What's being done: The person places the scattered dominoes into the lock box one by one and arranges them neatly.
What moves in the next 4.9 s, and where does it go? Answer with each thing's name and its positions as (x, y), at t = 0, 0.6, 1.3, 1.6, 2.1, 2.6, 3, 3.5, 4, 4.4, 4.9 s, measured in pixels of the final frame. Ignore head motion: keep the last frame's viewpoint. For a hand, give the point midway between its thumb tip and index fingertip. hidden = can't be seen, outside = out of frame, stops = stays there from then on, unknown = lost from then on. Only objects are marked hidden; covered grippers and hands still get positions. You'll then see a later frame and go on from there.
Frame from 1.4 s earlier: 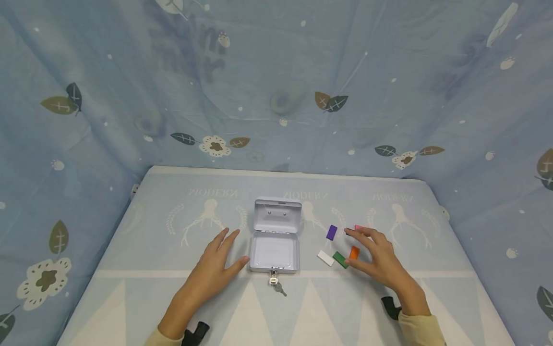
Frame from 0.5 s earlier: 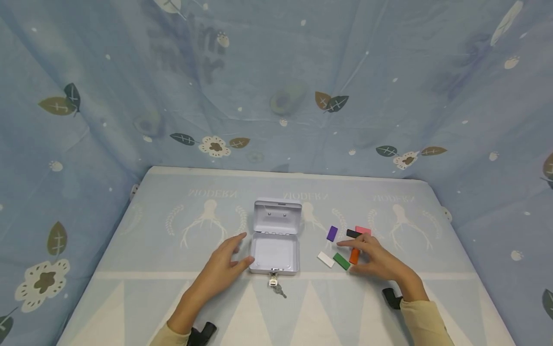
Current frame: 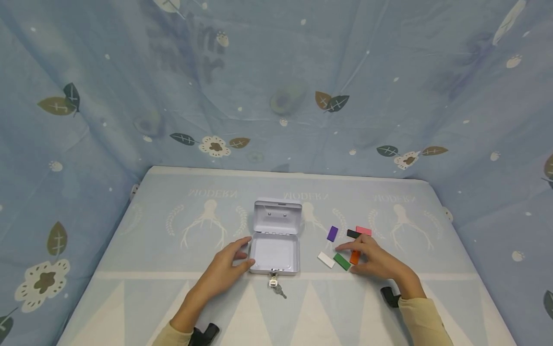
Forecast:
green domino: (342, 261) (342, 261) (342, 262) (342, 261) (338, 260) (331, 259) (325, 258) (314, 257) (302, 257) (289, 254) (273, 249)
right hand: (342, 261) (342, 262) (342, 264) (341, 263) (338, 261) (331, 260) (325, 260) (314, 260) (300, 261) (289, 257) (272, 252)

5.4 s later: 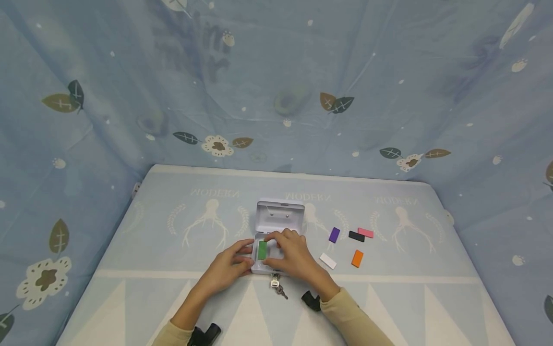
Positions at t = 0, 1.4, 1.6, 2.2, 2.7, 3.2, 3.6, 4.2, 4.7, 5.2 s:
right hand: (261, 253) (255, 256) (257, 254) (272, 249) (288, 248) (304, 247) (318, 247) (335, 248) (350, 252) (360, 257)

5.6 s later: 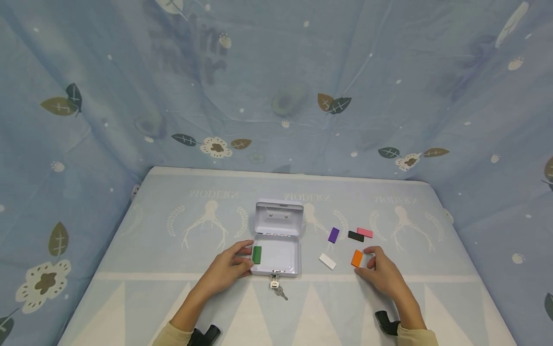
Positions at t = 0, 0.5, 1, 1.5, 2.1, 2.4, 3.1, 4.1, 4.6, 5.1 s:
orange domino: (357, 259) (357, 258) (356, 258) (351, 256) (342, 254) (332, 255) (309, 255) (281, 249) (269, 250) (266, 253)
right hand: (360, 262) (358, 262) (357, 261) (352, 260) (342, 257) (332, 258) (308, 257) (280, 252) (268, 252) (265, 255)

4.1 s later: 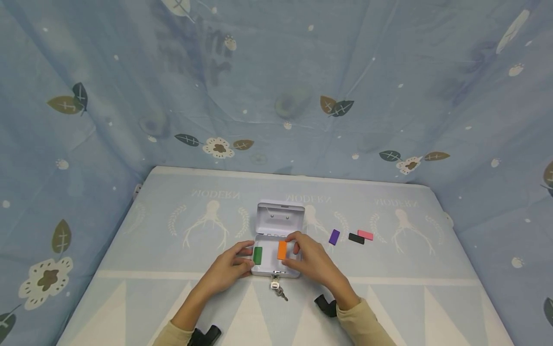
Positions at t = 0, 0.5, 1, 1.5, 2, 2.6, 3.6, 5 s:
orange domino: (283, 250) (270, 251) (267, 253) stops
right hand: (281, 253) (269, 253) (266, 255) (264, 258) (264, 257) (271, 253) (303, 245) (334, 237)

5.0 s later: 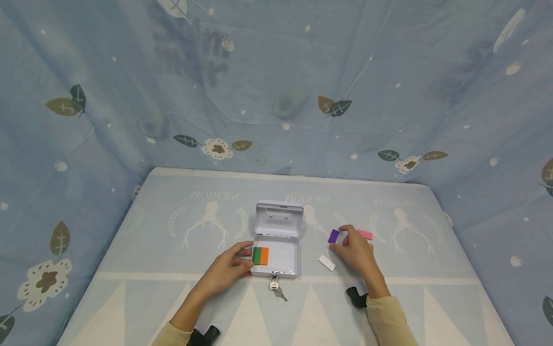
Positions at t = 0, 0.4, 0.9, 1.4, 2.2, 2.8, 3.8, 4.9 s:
purple domino: (334, 236) (333, 236) (333, 236) (330, 237) (317, 238) (300, 244) (276, 250) (271, 256)
right hand: (333, 237) (333, 238) (333, 238) (331, 238) (316, 240) (299, 246) (274, 253) (270, 259)

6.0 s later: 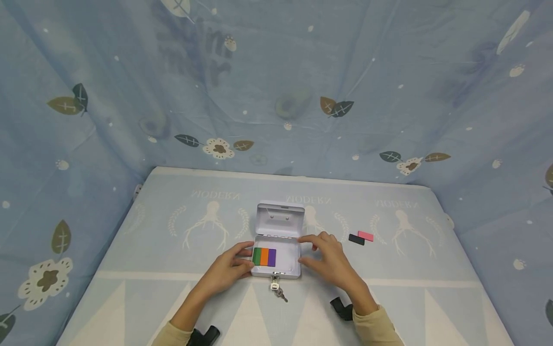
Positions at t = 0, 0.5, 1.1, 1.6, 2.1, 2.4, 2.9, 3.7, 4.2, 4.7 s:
white domino: (328, 264) (328, 264) (328, 264) (328, 264) (328, 264) (327, 264) (324, 262) (315, 257) (302, 255) (289, 255)
right hand: (296, 253) (312, 257) (324, 264) (326, 265) (326, 266) (325, 266) (323, 264) (314, 260) (301, 258) (287, 259)

